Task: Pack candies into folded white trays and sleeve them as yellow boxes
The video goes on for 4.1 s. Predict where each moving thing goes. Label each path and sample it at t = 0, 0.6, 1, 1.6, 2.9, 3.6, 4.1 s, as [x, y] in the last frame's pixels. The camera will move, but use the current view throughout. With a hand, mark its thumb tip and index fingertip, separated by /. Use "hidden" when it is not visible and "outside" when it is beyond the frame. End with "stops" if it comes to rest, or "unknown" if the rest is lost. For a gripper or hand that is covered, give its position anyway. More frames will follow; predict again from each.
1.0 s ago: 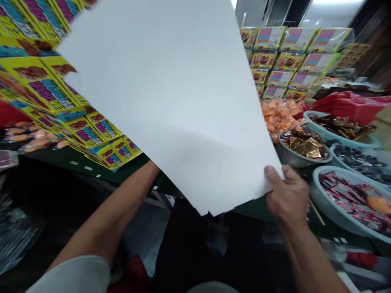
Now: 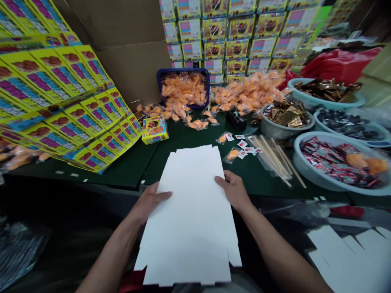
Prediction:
white cardboard tray blank: [191, 213] [197, 187] [198, 187] [195, 188] [200, 175] [201, 178] [200, 178]
left hand: [173, 191]/[173, 182] [208, 171]/[213, 161] [210, 167]/[213, 158] [202, 159]/[211, 151] [221, 160]/[209, 145] [207, 149]/[206, 141] [167, 165]/[166, 163]
right hand: [215, 176]/[215, 176] [219, 165]/[217, 161] [217, 165]/[214, 160] [210, 167]/[208, 165] [229, 184]/[229, 179] [199, 176]/[206, 155] [196, 179]/[202, 158]

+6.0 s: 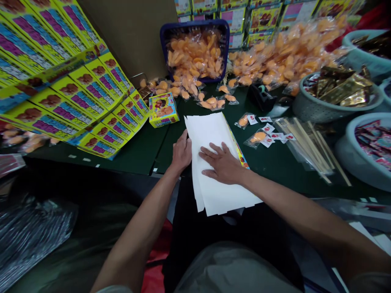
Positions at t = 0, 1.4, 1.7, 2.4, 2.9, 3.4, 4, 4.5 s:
white cardboard tray blank: [218, 164] [220, 162] [219, 154] [217, 137] [216, 139] [216, 142] [219, 154] [220, 155]
left hand: [190, 139]/[189, 129] [214, 165]/[204, 149] [211, 158]/[204, 143] [218, 157]/[207, 140] [207, 191]/[203, 168] [200, 181]/[208, 169] [199, 197]/[210, 192] [198, 200]/[211, 192]
right hand: [202, 173]/[197, 155] [213, 154]/[211, 149] [206, 146]/[208, 142] [204, 128]/[208, 127] [227, 139]/[225, 132] [247, 163]/[245, 154] [259, 191]/[250, 171] [259, 183]/[256, 182]

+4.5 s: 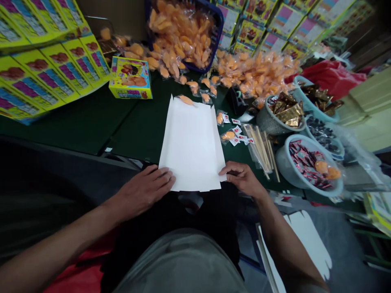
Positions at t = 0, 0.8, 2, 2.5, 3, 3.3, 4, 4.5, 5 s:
white cardboard tray blank: [192, 146] [189, 146] [189, 145] [195, 137] [195, 146] [194, 145] [196, 143] [198, 138] [200, 135]
left hand: [160, 191]/[176, 183] [184, 190]/[202, 181] [163, 174]/[162, 175] [160, 189]/[172, 168] [164, 189]/[171, 163] [161, 176]/[170, 165] [156, 178]/[175, 162] [172, 175]/[177, 167] [176, 169]/[178, 169]
right hand: [223, 176]/[220, 175] [218, 179]/[217, 178] [213, 176]/[215, 177] [215, 177]/[216, 178] [214, 174]/[218, 178] [214, 174]/[218, 173] [220, 175]/[220, 178] [223, 176]/[219, 178] [215, 178]/[215, 176]

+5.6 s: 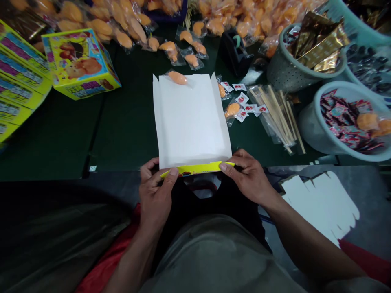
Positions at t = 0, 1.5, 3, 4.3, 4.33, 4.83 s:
left hand: [175, 169]/[179, 171] [174, 173]/[177, 173] [175, 168]/[180, 173] [175, 167]/[176, 173] [174, 167]/[176, 172] [187, 173]/[189, 160]
right hand: [222, 165]/[220, 169] [223, 170]/[219, 169] [193, 173]/[188, 166] [226, 172]/[222, 173] [226, 172]/[222, 173] [224, 169]/[220, 172]

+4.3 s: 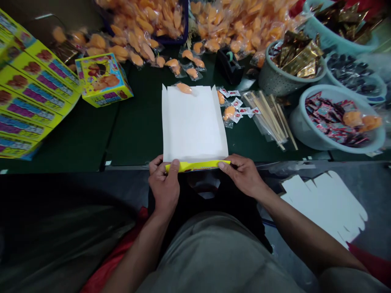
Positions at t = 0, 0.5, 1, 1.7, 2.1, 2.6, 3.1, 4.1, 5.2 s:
left hand: [176, 160]/[178, 166] [187, 167]/[189, 155] [194, 166]/[198, 168] [200, 162]/[199, 164] [199, 158]/[199, 160] [158, 179]/[161, 169] [167, 178]/[171, 166] [174, 170]/[184, 165] [190, 171]/[191, 168]
right hand: [221, 164]/[218, 167] [220, 162]/[217, 166] [219, 162]/[217, 165] [220, 161]/[219, 168] [220, 162]/[219, 166] [220, 165]/[218, 166] [220, 166]/[219, 166] [218, 161]/[220, 158] [220, 170]/[217, 162]

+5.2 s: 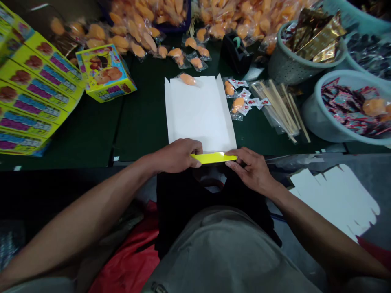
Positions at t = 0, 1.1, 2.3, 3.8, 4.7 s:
white cardboard tray blank: [199, 120] [195, 120] [193, 116] [192, 114] [187, 113]
left hand: [198, 164]/[199, 161] [199, 164]/[203, 166] [219, 154]/[222, 153] [209, 152]/[201, 150] [188, 155]/[185, 156]
right hand: [229, 163]/[226, 155] [227, 161]/[226, 156] [231, 157]/[232, 143] [227, 147]/[226, 146] [222, 149]/[220, 140]

